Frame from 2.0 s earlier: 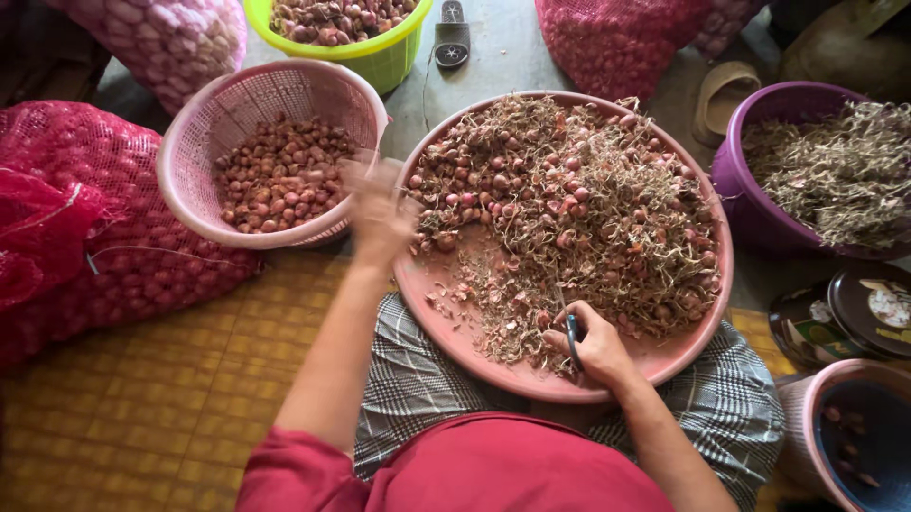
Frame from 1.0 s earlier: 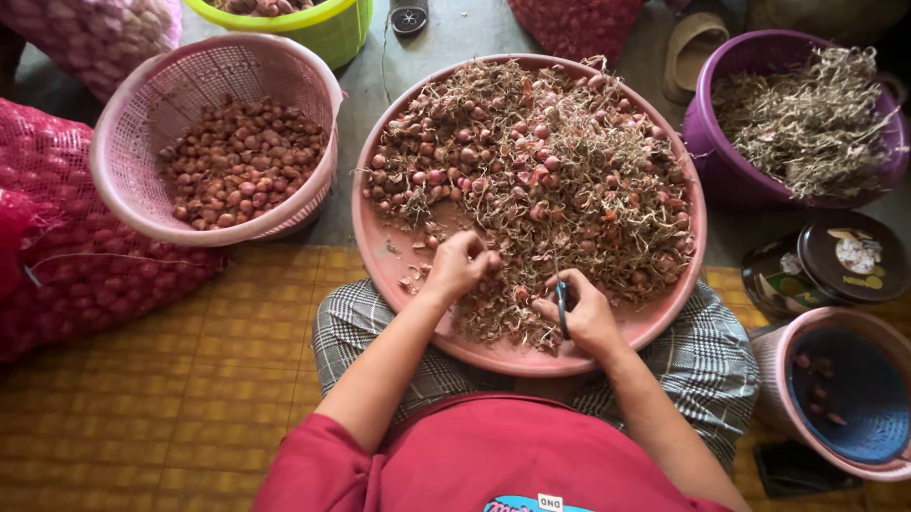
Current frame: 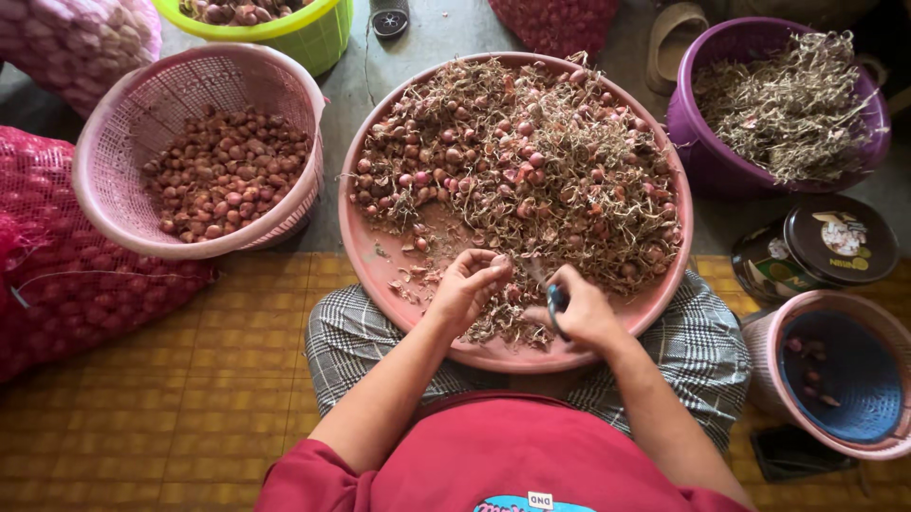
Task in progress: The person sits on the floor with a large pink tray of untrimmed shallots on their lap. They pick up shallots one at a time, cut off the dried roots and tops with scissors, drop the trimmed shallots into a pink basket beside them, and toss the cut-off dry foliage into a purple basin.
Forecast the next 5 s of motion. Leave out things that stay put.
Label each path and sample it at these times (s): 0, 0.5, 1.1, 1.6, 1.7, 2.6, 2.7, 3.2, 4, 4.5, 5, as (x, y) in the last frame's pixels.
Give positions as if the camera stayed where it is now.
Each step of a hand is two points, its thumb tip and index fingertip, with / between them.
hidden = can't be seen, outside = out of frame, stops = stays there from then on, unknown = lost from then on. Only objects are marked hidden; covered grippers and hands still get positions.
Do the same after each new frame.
blue-handled scissors: (551, 294) (539, 301) (546, 297) (523, 301) (521, 302) (526, 304) (528, 305) (540, 298) (544, 271) (530, 300) (546, 291)
shallot: (501, 263) (508, 281) hidden hidden hidden hidden hidden hidden hidden hidden hidden
shallot: (421, 243) (421, 243) (423, 238) (480, 272) (488, 279) (498, 282) (499, 284) hidden hidden hidden hidden
shallot: hidden hidden hidden hidden hidden hidden hidden (426, 227) (511, 284) (503, 281) hidden
left hand: (499, 271)/(497, 258) (505, 281)/(502, 268) (441, 237)/(431, 229) (483, 273)/(479, 264) (491, 284)/(487, 273) (501, 283)/(491, 272) (502, 284)/(493, 274) (432, 228)/(435, 226) (503, 279)/(503, 277) (500, 280)/(499, 277) (332, 188)/(297, 158)
right hand: (527, 312)/(553, 290) (518, 323)/(541, 304) (521, 314)/(540, 293) (503, 326)/(522, 305) (504, 329)/(521, 307) (507, 328)/(524, 311) (510, 327)/(522, 313) (515, 314)/(531, 301) (514, 284)/(524, 260) (512, 323)/(526, 308) (521, 308)/(537, 296)

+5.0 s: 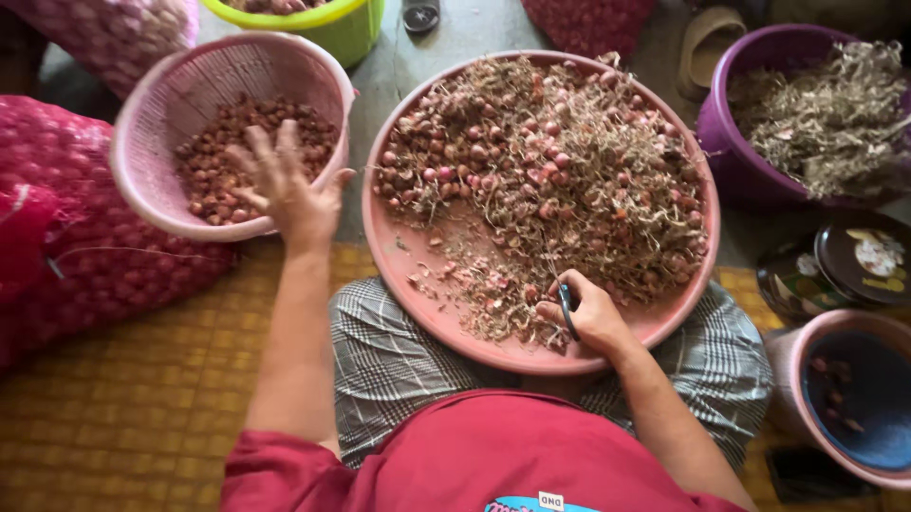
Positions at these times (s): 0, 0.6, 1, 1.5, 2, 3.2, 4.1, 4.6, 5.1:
blue-handled scissors: (564, 294) (568, 294) (550, 303) (540, 309) (556, 301) (531, 308) (556, 305) (549, 305) (532, 311)
shallot: hidden (439, 220) (474, 237) (512, 280) hidden hidden hidden hidden hidden
shallot: hidden hidden hidden hidden hidden hidden (453, 211) (453, 211) (470, 268)
left hand: (357, 179)/(325, 147) (444, 230)/(446, 229) (476, 239)/(473, 233) (508, 284)/(505, 265) (477, 237)/(475, 229) (500, 280)/(487, 270) (446, 226)/(439, 213) (452, 240)/(451, 234) (473, 242)/(474, 243)
right hand: (537, 309)/(554, 298) (542, 309)/(557, 296) (527, 323)/(545, 306) (519, 331)/(535, 312) (529, 312)/(547, 301) (508, 329)/(528, 306) (530, 316)/(544, 307) (525, 320)/(541, 308) (508, 328)/(527, 312)

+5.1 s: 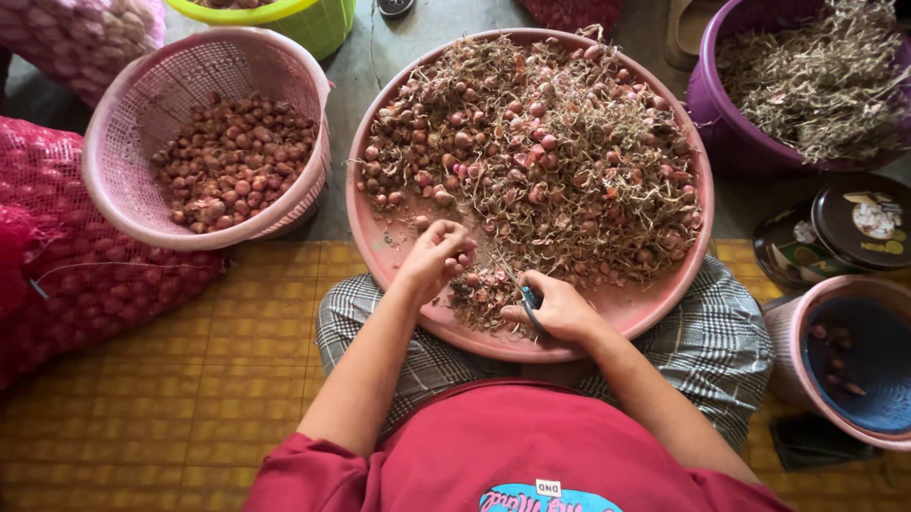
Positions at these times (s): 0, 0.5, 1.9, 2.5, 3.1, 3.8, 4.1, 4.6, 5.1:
blue-handled scissors: (527, 296) (530, 295) (543, 283) (547, 286) (546, 271) (542, 298) (571, 278) (572, 279) (563, 283)
shallot: (463, 257) (493, 267) hidden hidden hidden hidden hidden hidden hidden
shallot: hidden hidden hidden (464, 259) (515, 289) (511, 272) hidden hidden hidden
left hand: (463, 231)/(464, 232) (503, 278)/(497, 270) (463, 233)/(453, 225) (459, 272)/(462, 268) (507, 280)/(505, 275) (506, 269)/(504, 265) (470, 244)/(468, 239) (484, 253)/(480, 249) (444, 199)/(449, 184)
right hand: (504, 315)/(522, 297) (509, 313)/(522, 300) (518, 295)/(530, 286) (522, 297)/(536, 283) (524, 286)/(532, 263) (520, 317)/(536, 303) (545, 289)/(554, 278) (548, 291)/(560, 278) (539, 297)/(552, 283)

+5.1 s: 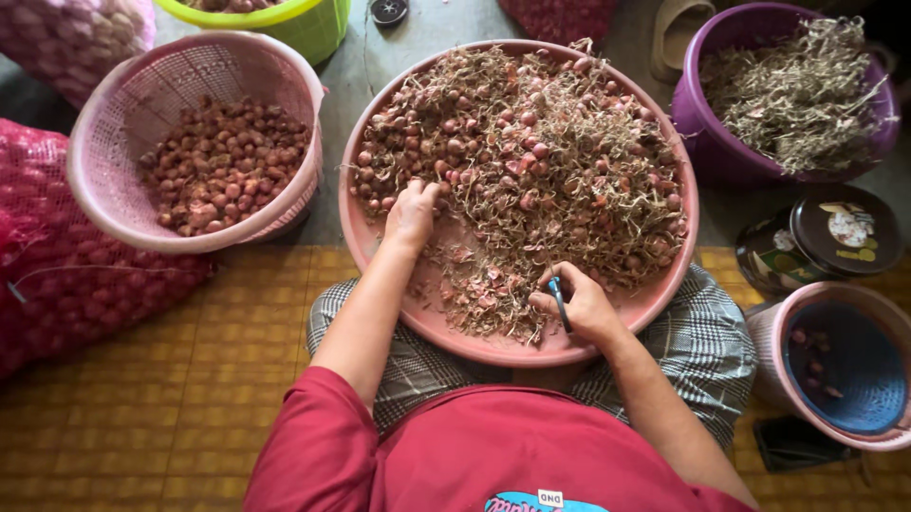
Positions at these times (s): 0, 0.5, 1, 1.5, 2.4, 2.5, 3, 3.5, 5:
blue-handled scissors: (554, 287) (527, 292) (537, 291) (544, 297) (547, 284) (544, 287) (543, 288) (548, 289) (548, 280)
shallot: (440, 189) (494, 265) (484, 257) (489, 252) hidden hidden hidden hidden hidden
shallot: hidden hidden hidden hidden hidden hidden hidden (416, 182) (493, 258)
left hand: (437, 204)/(441, 189) (492, 261)/(500, 267) (474, 241)/(489, 241) (480, 246)/(489, 236) (442, 199)/(442, 210) (423, 174)/(427, 183) (403, 167)/(405, 180) (414, 181)/(413, 187) (496, 265)/(490, 254)
right hand: (530, 301)/(543, 287) (508, 307)/(521, 298) (518, 312)/(539, 296) (527, 318)/(551, 299) (520, 297)/(543, 289) (518, 301)/(543, 291) (520, 302)/(537, 294) (526, 301)/(540, 293) (521, 296)/(544, 276)

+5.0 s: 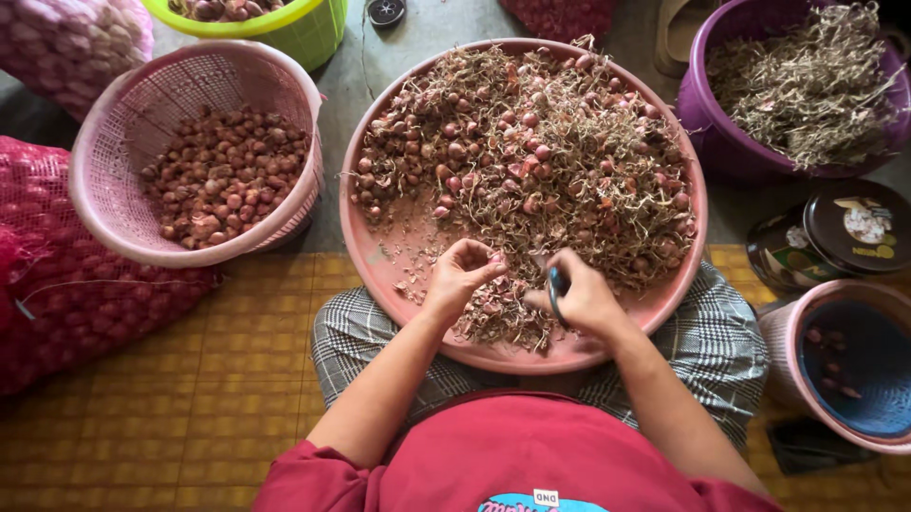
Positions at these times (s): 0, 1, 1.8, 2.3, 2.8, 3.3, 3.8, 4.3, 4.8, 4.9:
blue-handled scissors: (552, 280) (553, 288) (551, 278) (538, 302) (545, 296) (559, 281) (544, 268) (535, 292) (555, 268) (565, 264)
shallot: (446, 201) (446, 202) (526, 289) (515, 276) (500, 274) hidden hidden hidden hidden hidden
shallot: hidden hidden hidden hidden hidden (446, 201) (516, 273) (509, 266) (521, 280) (524, 282)
left hand: (500, 266)/(494, 255) (449, 210)/(450, 202) (523, 284)/(521, 279) (511, 277)/(507, 267) (502, 264)/(497, 261) (457, 200)/(455, 195) (509, 269)/(509, 268) (503, 265)/(508, 261) (515, 277)/(517, 272) (516, 282)/(519, 274)
right hand: (525, 298)/(549, 276) (527, 305)/(553, 286) (527, 288)/(538, 264) (518, 327)/(539, 301) (524, 317)/(542, 303) (530, 299)/(551, 279) (517, 283)/(528, 258) (513, 316)/(538, 294) (532, 288)/(544, 262) (530, 285)/(544, 260)

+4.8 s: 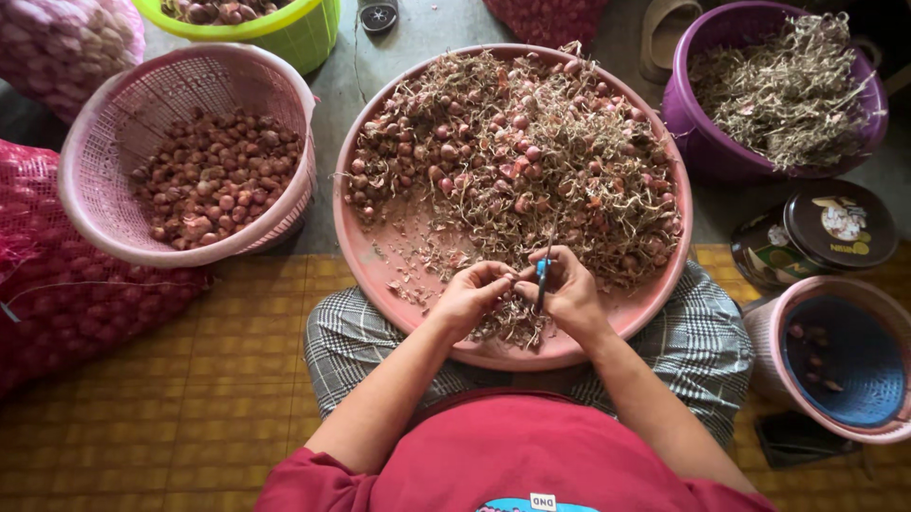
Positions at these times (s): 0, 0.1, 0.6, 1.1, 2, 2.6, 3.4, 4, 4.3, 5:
blue-handled scissors: (545, 267) (555, 264) (560, 261) (559, 279) (602, 269) (584, 277) (605, 275) (590, 276) (563, 284) (518, 308)
shallot: hidden hidden hidden hidden hidden hidden hidden (470, 265) (479, 261) (491, 278)
small heap of dry shallot trimmings: (508, 321) (508, 321) (508, 321) (508, 321) (464, 304) (448, 300) (452, 289) stops
left hand: (506, 278)/(508, 272) (507, 282)/(510, 274) (507, 281)/(508, 276) (335, 183)/(296, 160) (475, 297)/(469, 286) (472, 281)/(479, 273) (530, 285)/(545, 275) (468, 256)/(464, 253) (478, 262)/(473, 258) (481, 278)/(482, 270)
right hand: (523, 287)/(534, 262) (521, 285)/(534, 260) (531, 276)/(545, 256) (533, 297)/(550, 275) (577, 279)/(591, 261) (561, 288)/(574, 269) (579, 283)/(593, 264) (565, 286)/(577, 265) (541, 297)/(552, 273) (499, 327)/(512, 309)

